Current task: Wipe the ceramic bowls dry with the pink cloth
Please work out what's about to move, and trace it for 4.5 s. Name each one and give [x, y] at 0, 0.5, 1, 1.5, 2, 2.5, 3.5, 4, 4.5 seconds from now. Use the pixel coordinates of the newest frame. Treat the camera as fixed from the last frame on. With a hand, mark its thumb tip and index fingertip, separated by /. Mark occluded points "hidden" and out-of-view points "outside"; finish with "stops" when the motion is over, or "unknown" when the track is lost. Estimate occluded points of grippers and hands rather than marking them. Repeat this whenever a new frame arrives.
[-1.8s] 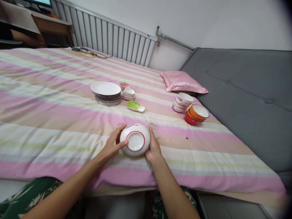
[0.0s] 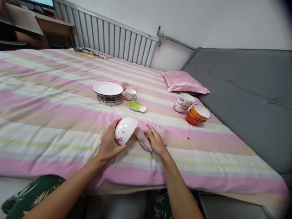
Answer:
white ceramic bowl with red foot ring and floral print: [125, 130] [123, 129] [123, 129] [124, 130] [124, 129] [122, 130] [124, 137] [124, 138] [128, 138]
pink cloth: [147, 138] [146, 136] [158, 138] [151, 141] [178, 124] [200, 117] [150, 141] [154, 142] [155, 142]
left hand: [124, 141]/[119, 118] [123, 139]/[117, 118] [123, 140]/[117, 118] [122, 140]/[118, 118] [123, 139]/[118, 118] [122, 140]/[117, 118] [127, 147]/[127, 125] [126, 147]/[128, 126] [125, 148]/[130, 127]
right hand: [146, 131]/[145, 126] [144, 143]/[143, 133] [168, 125]/[165, 127] [143, 143]/[145, 141] [201, 110]/[197, 112] [211, 86]/[203, 95] [137, 138]/[133, 137] [127, 141]/[130, 127] [135, 132]/[133, 124]

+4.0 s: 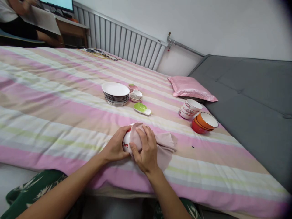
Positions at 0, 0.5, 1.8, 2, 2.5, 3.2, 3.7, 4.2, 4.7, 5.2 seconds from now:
white ceramic bowl with red foot ring and floral print: [129, 139] [133, 140] [129, 141] [133, 140] [137, 147] [135, 145] [135, 141] [137, 147] [138, 148] [139, 142]
left hand: [130, 149]/[134, 128] [129, 150]/[136, 129] [131, 148]/[135, 128] [129, 151]/[137, 131] [134, 154]/[142, 139] [131, 153]/[140, 138] [132, 150]/[137, 134] [134, 153]/[142, 141] [133, 154]/[145, 148] [132, 150]/[127, 125]
right hand: [132, 143]/[136, 129] [141, 135]/[139, 126] [135, 139]/[133, 128] [143, 135]/[139, 126] [146, 133]/[140, 130] [147, 134]/[140, 128] [145, 136]/[142, 127] [147, 133]/[141, 129] [145, 133]/[142, 133] [153, 132]/[149, 130]

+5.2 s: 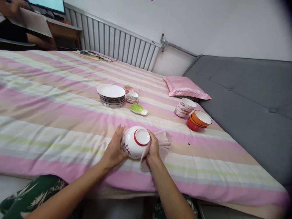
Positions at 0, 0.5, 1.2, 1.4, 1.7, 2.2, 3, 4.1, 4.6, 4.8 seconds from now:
white ceramic bowl with red foot ring and floral print: [136, 142] [135, 140] [131, 145] [132, 147] [131, 151] [133, 149] [136, 146] [131, 152] [133, 149] [135, 145]
left hand: [130, 150]/[124, 127] [126, 140]/[130, 137] [124, 134]/[128, 133] [126, 134]/[129, 134] [128, 135]/[132, 138] [123, 134]/[131, 135] [127, 141]/[133, 139] [130, 138]/[134, 136] [128, 135]/[132, 134] [134, 145]/[134, 132]
right hand: [149, 131]/[145, 131] [154, 132]/[145, 127] [148, 133]/[141, 129] [147, 133]/[139, 130] [143, 134]/[135, 132] [144, 132]/[138, 133] [148, 132]/[144, 133] [142, 134]/[134, 132] [143, 132]/[140, 135] unknown

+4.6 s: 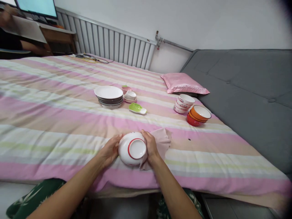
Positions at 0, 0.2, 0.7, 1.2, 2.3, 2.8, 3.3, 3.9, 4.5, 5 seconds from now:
white ceramic bowl with red foot ring and floral print: [132, 148] [135, 144] [129, 140] [128, 140] [129, 142] [129, 141] [127, 141] [129, 141] [128, 144] [130, 146]
pink cloth: [160, 142] [158, 143] [154, 146] [156, 146] [158, 146] [158, 146] [157, 146] [158, 146] stops
left hand: [126, 134]/[131, 133] [133, 144]/[133, 132] [130, 141]/[126, 129] [128, 141]/[126, 128] [130, 144]/[125, 128] [129, 141]/[125, 129] [129, 140]/[126, 129] [130, 143]/[124, 129] [128, 149]/[125, 129] [130, 155]/[128, 130]

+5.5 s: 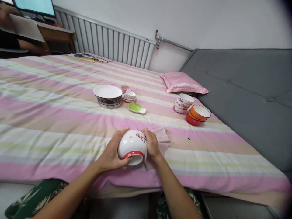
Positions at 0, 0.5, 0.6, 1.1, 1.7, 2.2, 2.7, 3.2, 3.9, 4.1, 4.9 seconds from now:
white ceramic bowl with red foot ring and floral print: [132, 147] [135, 142] [136, 143] [138, 148] [141, 143] [137, 141] [135, 140] [134, 139] [132, 137] [133, 139] [132, 141]
pink cloth: [160, 141] [161, 141] [162, 141] [163, 139] [163, 140] [155, 150] [154, 152] [154, 152] [155, 148] [158, 146] [161, 144]
left hand: [132, 156]/[130, 130] [134, 149]/[128, 129] [134, 151]/[128, 129] [135, 158]/[133, 131] [139, 155]/[133, 133] [140, 158]/[129, 129] [138, 155]/[127, 129] [138, 154]/[126, 128] [135, 153]/[123, 125] [132, 152]/[127, 128] [131, 151]/[131, 130]
right hand: [146, 128]/[139, 137] [152, 127]/[146, 134] [153, 126]/[146, 135] [151, 126]/[144, 138] [158, 125]/[153, 134] [152, 135]/[145, 128] [148, 140]/[144, 135] [147, 138]/[143, 136] [145, 131]/[145, 138] [145, 131]/[144, 138] [136, 138]/[138, 125]

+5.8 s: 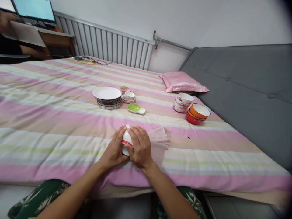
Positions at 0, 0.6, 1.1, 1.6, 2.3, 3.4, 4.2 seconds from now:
white ceramic bowl with red foot ring and floral print: [127, 139] [125, 140] [126, 141] [127, 141] [132, 143] [132, 138] [134, 141]
pink cloth: [158, 144] [156, 143] [150, 140] [155, 142] [160, 141] [149, 149] [152, 149]
left hand: [130, 150]/[127, 128] [128, 148]/[124, 127] [128, 147]/[121, 126] [132, 150]/[127, 129] [133, 153]/[131, 132] [133, 152]/[125, 129] [133, 156]/[127, 129]
right hand: [126, 145]/[128, 129] [122, 148]/[123, 133] [117, 152]/[115, 138] [128, 144]/[125, 129] [143, 132]/[143, 122] [146, 136]/[140, 133] [142, 156]/[138, 145]

